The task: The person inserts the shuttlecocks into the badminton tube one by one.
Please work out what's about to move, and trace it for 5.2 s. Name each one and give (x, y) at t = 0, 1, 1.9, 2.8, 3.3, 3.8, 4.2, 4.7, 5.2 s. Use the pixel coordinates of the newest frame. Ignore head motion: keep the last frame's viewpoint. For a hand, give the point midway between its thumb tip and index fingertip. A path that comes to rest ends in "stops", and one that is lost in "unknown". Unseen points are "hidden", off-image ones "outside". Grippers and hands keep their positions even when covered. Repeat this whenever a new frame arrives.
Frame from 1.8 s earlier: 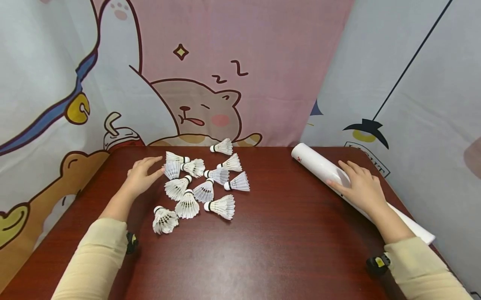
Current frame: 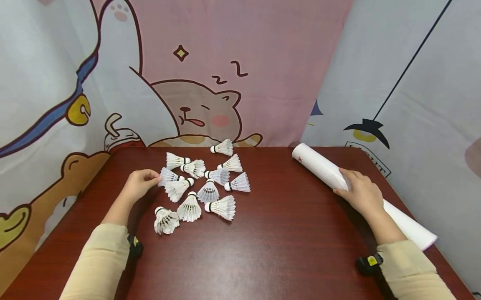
white badminton tube: (347, 187) (346, 189) (338, 191) (326, 193) (319, 194) (316, 195) (313, 198) (311, 200) (310, 201)
bluish-white shuttlecock: (169, 177) (166, 174) (182, 169) (211, 165) (223, 166) (233, 166) (238, 170) (238, 171) hidden
left hand: (164, 179) (159, 177) (175, 173) (202, 171) (214, 171) (225, 171) (238, 177) (247, 182) (247, 188)
right hand: (344, 180) (344, 183) (336, 190) (328, 195) (322, 196) (320, 198) (318, 201) (316, 202) (314, 204)

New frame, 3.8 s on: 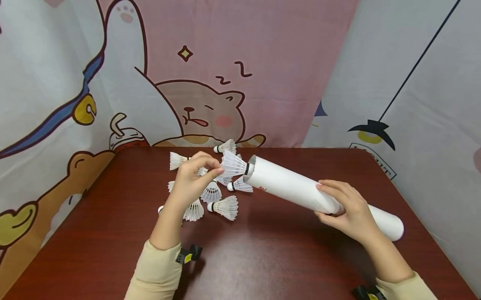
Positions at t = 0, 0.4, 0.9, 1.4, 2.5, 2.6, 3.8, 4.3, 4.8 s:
left hand: (227, 171) (240, 178) (249, 183) (249, 189) (186, 160) (178, 159) (173, 183) (178, 184) (172, 176)

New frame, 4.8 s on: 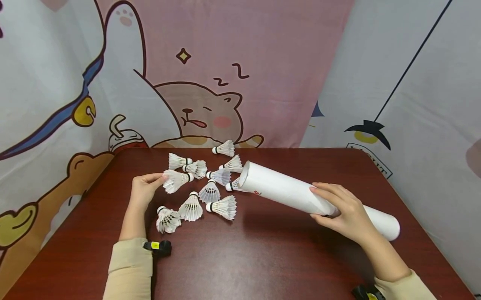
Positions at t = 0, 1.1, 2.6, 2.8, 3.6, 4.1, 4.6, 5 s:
white feather shuttlecock: (177, 181) (195, 174) (229, 186) (230, 186) (233, 191) hidden hidden hidden
left hand: (171, 176) (189, 165) (226, 177) (230, 178) (239, 185) (244, 189) (244, 186) (235, 180)
right hand: (319, 203) (319, 203) (314, 207) (314, 208) (312, 210) (312, 210) (312, 210) (316, 207)

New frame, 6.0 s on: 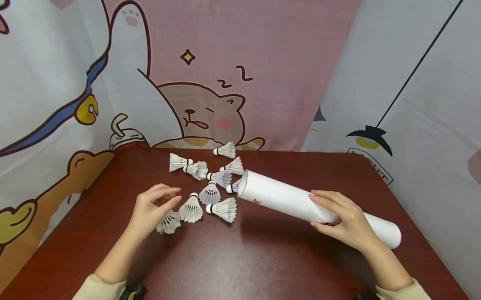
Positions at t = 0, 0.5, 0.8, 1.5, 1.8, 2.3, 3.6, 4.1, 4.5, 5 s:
ragged white feather shuttlecock: (169, 223) (169, 223) (169, 223) (168, 223) (167, 222) (163, 221) (183, 204) (197, 197) (214, 192) (230, 189)
left hand: (184, 196) (178, 205) (172, 211) (170, 219) (168, 218) (162, 214) (181, 194) (195, 185) (209, 181) (227, 181)

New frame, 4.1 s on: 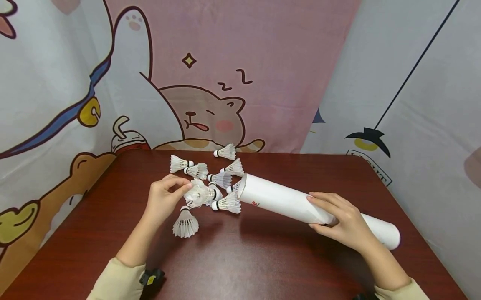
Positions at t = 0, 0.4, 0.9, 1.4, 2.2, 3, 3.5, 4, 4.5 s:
ragged white feather shuttlecock: (199, 194) (215, 190) (230, 188) (233, 193) hidden hidden hidden hidden hidden
left hand: (196, 186) (210, 182) (227, 182) (235, 186) (244, 197) (218, 188) (198, 199) (193, 210) (190, 218)

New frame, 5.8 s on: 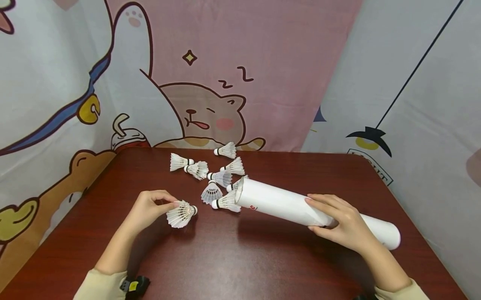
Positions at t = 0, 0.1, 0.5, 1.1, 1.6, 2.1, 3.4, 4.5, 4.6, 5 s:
white feather shuttlecock: (181, 214) (183, 212) (194, 204) (211, 191) (226, 190) (230, 192) hidden hidden hidden hidden
left hand: (183, 205) (185, 202) (194, 194) (207, 180) (223, 178) (229, 182) (243, 196) (214, 178) (214, 179) (213, 185)

